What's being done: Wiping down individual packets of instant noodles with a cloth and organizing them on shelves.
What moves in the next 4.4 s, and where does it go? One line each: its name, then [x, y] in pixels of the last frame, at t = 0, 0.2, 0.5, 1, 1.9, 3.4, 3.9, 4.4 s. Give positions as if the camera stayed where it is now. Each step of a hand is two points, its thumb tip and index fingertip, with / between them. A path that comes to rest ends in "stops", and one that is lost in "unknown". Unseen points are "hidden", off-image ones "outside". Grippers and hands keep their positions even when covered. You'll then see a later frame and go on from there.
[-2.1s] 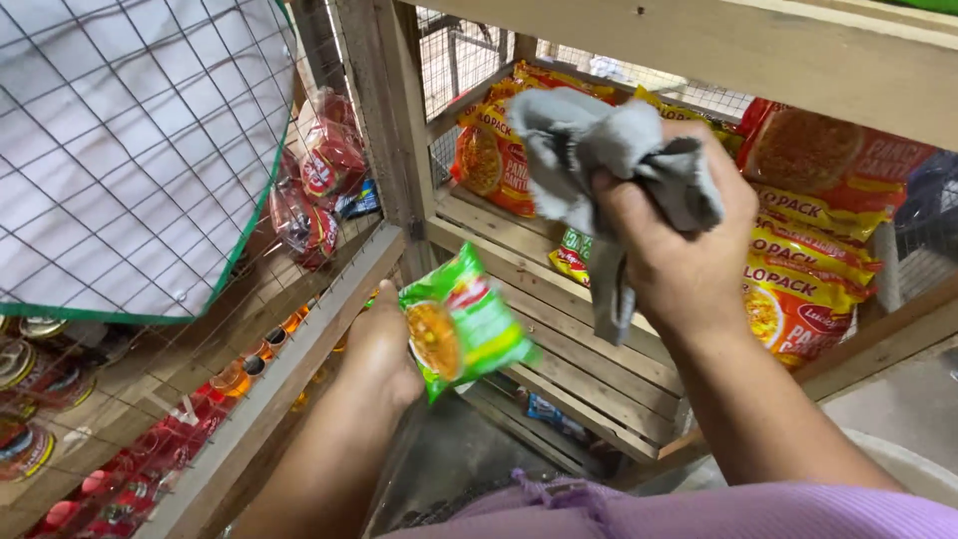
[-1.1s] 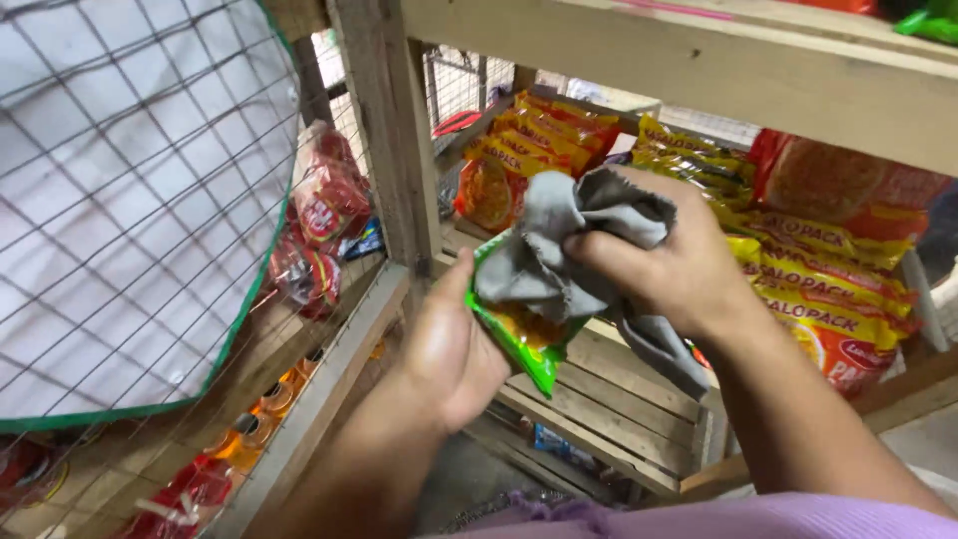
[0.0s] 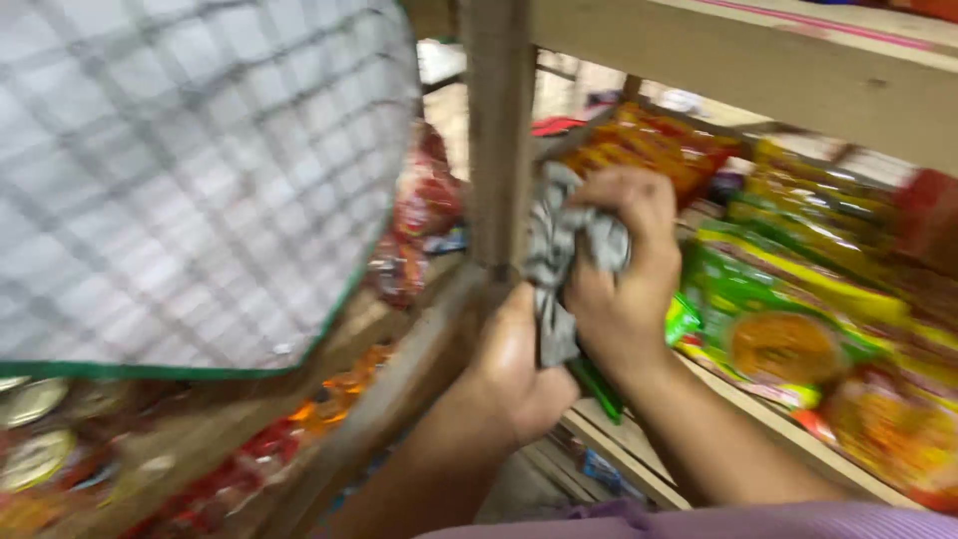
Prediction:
grey cloth: [566, 258] [508, 292] [495, 303] [491, 277] [459, 303] outside outside outside
green pancit canton noodle packet: [614, 347] [576, 295] [521, 355] [471, 300] [438, 306] outside outside outside
left hand: [542, 274]/[595, 268] [483, 277]/[535, 258] [481, 274]/[512, 277] [423, 264]/[476, 250] [411, 264]/[482, 252] [871, 151]/[913, 187] outside outside
right hand: [600, 236]/[591, 201] [520, 317]/[495, 272] [464, 368]/[487, 310] [474, 261]/[459, 243] [453, 292]/[442, 267] outside unknown

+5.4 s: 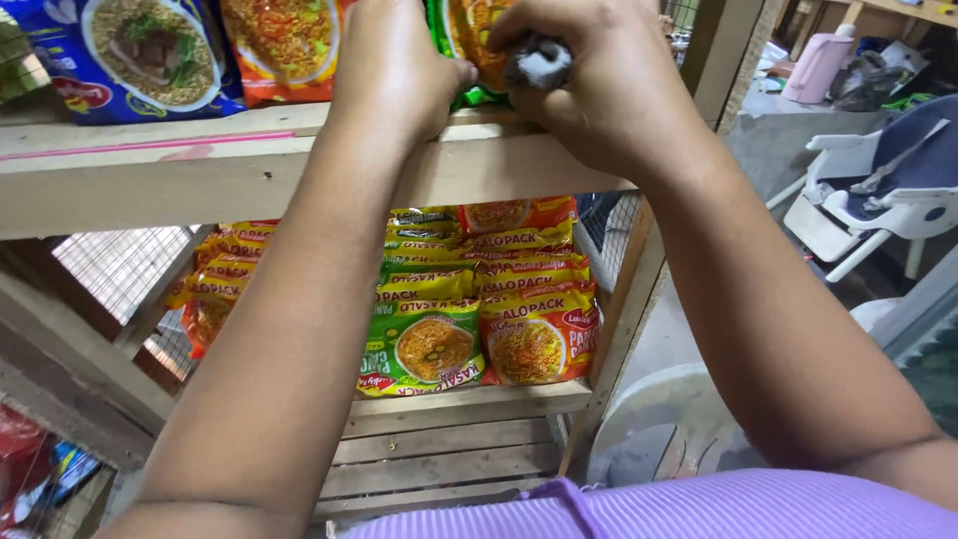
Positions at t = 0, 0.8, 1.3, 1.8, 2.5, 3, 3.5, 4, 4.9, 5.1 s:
grey cloth: [539, 63] [595, 64] [574, 67] [616, 69] outside outside outside outside outside outside
green pancit canton noodle packet: [486, 42] [509, 61] [490, 66] [512, 73] hidden hidden hidden hidden hidden hidden
left hand: [478, 71]/[437, 9] [325, 22]/outside unknown
right hand: [521, 85]/[508, 30] [555, 87]/[561, 38] [544, 103]/[538, 48] [572, 104]/[589, 58] outside outside outside outside outside outside

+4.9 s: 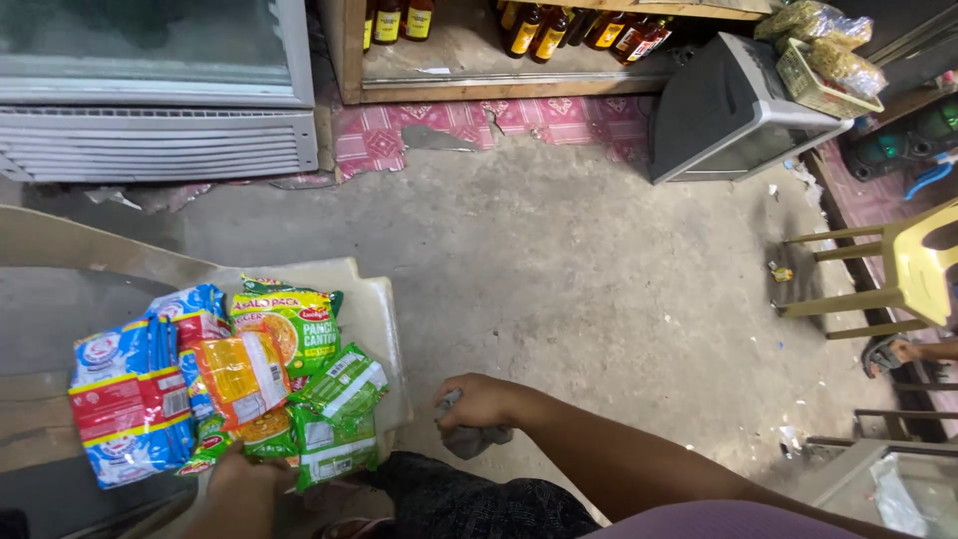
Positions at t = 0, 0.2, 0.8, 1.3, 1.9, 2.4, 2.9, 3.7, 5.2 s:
grey cloth: [470, 428] [471, 430] [448, 414] [267, 379] [268, 268] [262, 298] [368, 199] [187, 378] hidden
green pancit canton noodle packet: [244, 437] [242, 443] [242, 464] [229, 419] [318, 381] [248, 376] [287, 324] [35, 501] hidden
left hand: [248, 437]/[260, 434] [240, 435]/[255, 438] [214, 461]/[232, 439] [220, 354]/[254, 335] [269, 283]/[336, 276] [253, 278]/[318, 277] [179, 265]/[334, 239] [117, 345]/[228, 298] unknown
right hand: [443, 431]/[437, 408] [445, 436]/[435, 414] [424, 426]/[414, 404] [273, 399]/[248, 317] [284, 304]/[242, 272] [286, 409]/[211, 303] [305, 250]/[300, 190] [223, 430]/[119, 399] unknown

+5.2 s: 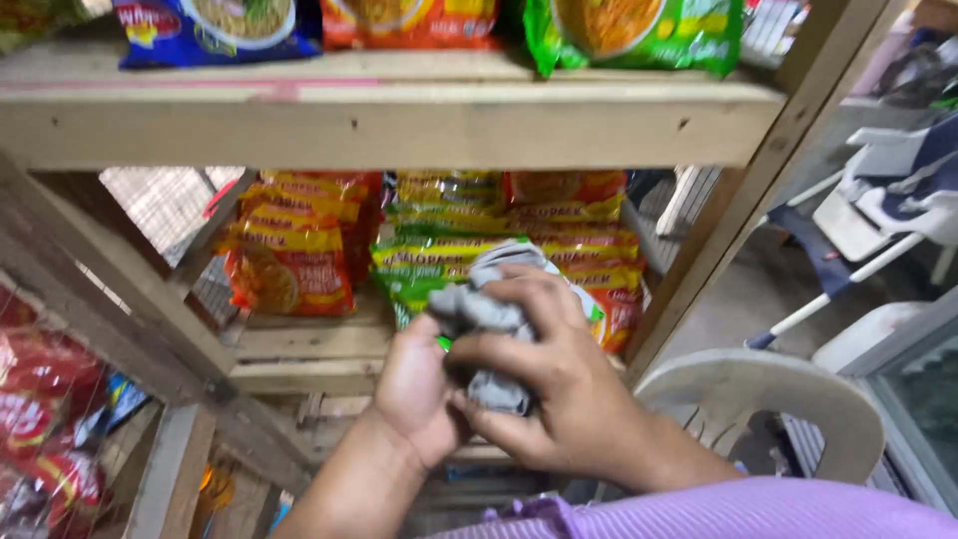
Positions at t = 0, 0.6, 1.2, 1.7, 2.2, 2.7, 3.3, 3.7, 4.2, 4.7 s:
grey cloth: [491, 322] [514, 325] [486, 364] [500, 376] [511, 371] [532, 301] [566, 244] [679, 291] [607, 327] [619, 329]
green pancit canton noodle packet: [516, 307] [493, 392] [515, 361] [538, 327] [534, 321] [499, 366] [556, 328] [553, 376] [582, 385] [569, 365]
left hand: [454, 288]/[521, 287] [446, 338]/[500, 334] [452, 339]/[502, 334] [470, 317]/[520, 319] [471, 312]/[526, 319] [457, 320]/[511, 313] [488, 298]/[500, 299] [495, 304]/[551, 320] [535, 325]/[585, 325] [521, 306]/[577, 302]
right hand: [500, 361]/[495, 304] [487, 361]/[494, 330] [485, 374]/[479, 329] [500, 387]/[485, 341] [515, 386]/[497, 343] [508, 359]/[506, 309] [564, 321]/[572, 254] [632, 311]/[653, 265] [590, 369]/[581, 308] [575, 381]/[591, 345]

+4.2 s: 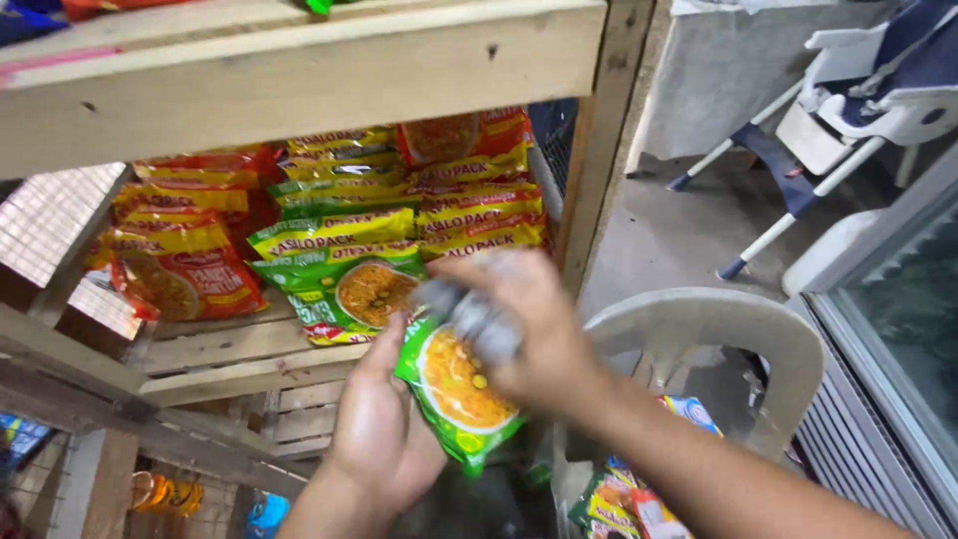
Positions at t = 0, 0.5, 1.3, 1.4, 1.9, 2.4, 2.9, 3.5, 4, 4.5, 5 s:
grey cloth: [472, 314] [485, 314] [461, 377] [430, 407] [436, 386] [391, 415] [389, 415] [448, 372] [433, 352] [416, 391] [410, 387]
green pancit canton noodle packet: [461, 382] [446, 362] [480, 341] [490, 333] [494, 328] [478, 324] [472, 328] [422, 373] [413, 364] [472, 320] [472, 309]
left hand: [402, 324]/[454, 315] [378, 307]/[449, 287] [396, 332]/[452, 303] [385, 344]/[433, 302] [372, 325]/[449, 300] [362, 325]/[425, 304] [353, 333]/[405, 307] [354, 326]/[419, 312] [354, 330]/[412, 303] [366, 322]/[421, 294] [362, 315]/[405, 303]
right hand: [465, 364]/[432, 301] [441, 385]/[450, 342] [444, 388]/[423, 323] [428, 438]/[394, 378] [449, 372]/[431, 312] [426, 397]/[394, 350] [401, 428]/[373, 395] [429, 432]/[408, 391] [415, 420]/[395, 363] [402, 473]/[394, 419] [438, 448]/[383, 412]

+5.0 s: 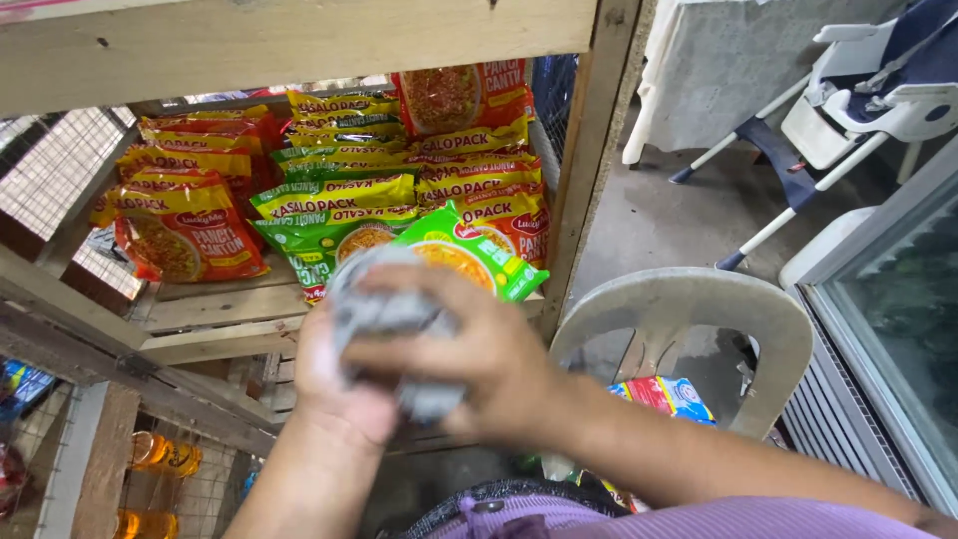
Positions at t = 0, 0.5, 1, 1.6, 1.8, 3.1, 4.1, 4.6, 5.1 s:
grey cloth: [389, 329] [385, 349] [499, 205] [553, 203] [502, 221] [353, 346] [624, 147] [450, 219] [537, 194]
green pancit canton noodle packet: [457, 269] [469, 273] [469, 329] [466, 280] [415, 245] [374, 263] [411, 251] [415, 285] [416, 258]
left hand: [349, 271]/[390, 259] [354, 289]/[406, 266] [383, 266]/[464, 232] [312, 244]/[334, 239] [296, 249]/[350, 219] [313, 279]/[361, 258] [330, 205]/[416, 204] [341, 223]/[416, 211] [303, 216]/[391, 197]
right hand: [414, 390]/[361, 348] [393, 425]/[355, 380] [485, 209]/[458, 209] [490, 271]/[506, 190] [433, 289]/[488, 186] [346, 394]/[322, 324] [574, 153]/[605, 126] [432, 258]/[419, 212] [508, 199]/[494, 182]

